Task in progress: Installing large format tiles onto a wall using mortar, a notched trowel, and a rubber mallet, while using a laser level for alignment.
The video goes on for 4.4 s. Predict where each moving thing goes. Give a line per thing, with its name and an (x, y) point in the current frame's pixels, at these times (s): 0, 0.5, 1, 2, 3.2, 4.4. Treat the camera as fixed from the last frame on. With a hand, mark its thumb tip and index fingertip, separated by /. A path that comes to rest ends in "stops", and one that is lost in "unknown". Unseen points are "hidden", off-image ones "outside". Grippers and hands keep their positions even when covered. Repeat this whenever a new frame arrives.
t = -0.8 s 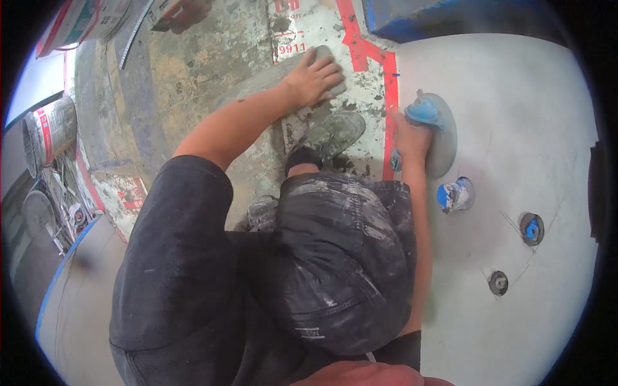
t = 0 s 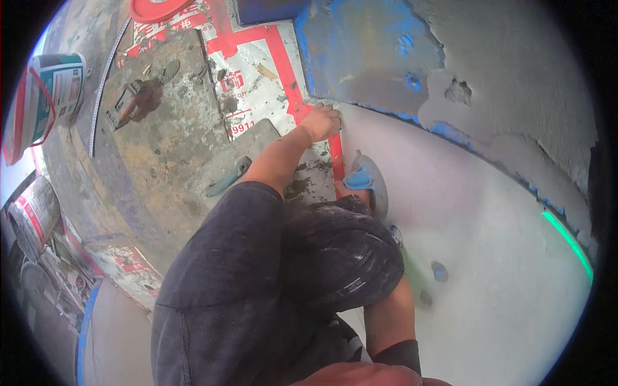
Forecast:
grey suction cup lifter with blue handle: (365, 185) (362, 187) (358, 173) (362, 187) (341, 180) hidden
large pale grey tile with round holes: (483, 280) (483, 289) (430, 313) (486, 262) (505, 262) (537, 319)
left hand: (333, 133)/(334, 127) (330, 132)/(330, 129) (329, 128)/(331, 117) (335, 132)/(332, 127) (321, 130)/(320, 123) (340, 320)/(328, 304)
right hand: (336, 181)/(349, 176) (331, 192)/(341, 183) (334, 172)/(341, 170) (334, 187)/(342, 187) (320, 185)/(334, 172) (314, 276)/(317, 271)

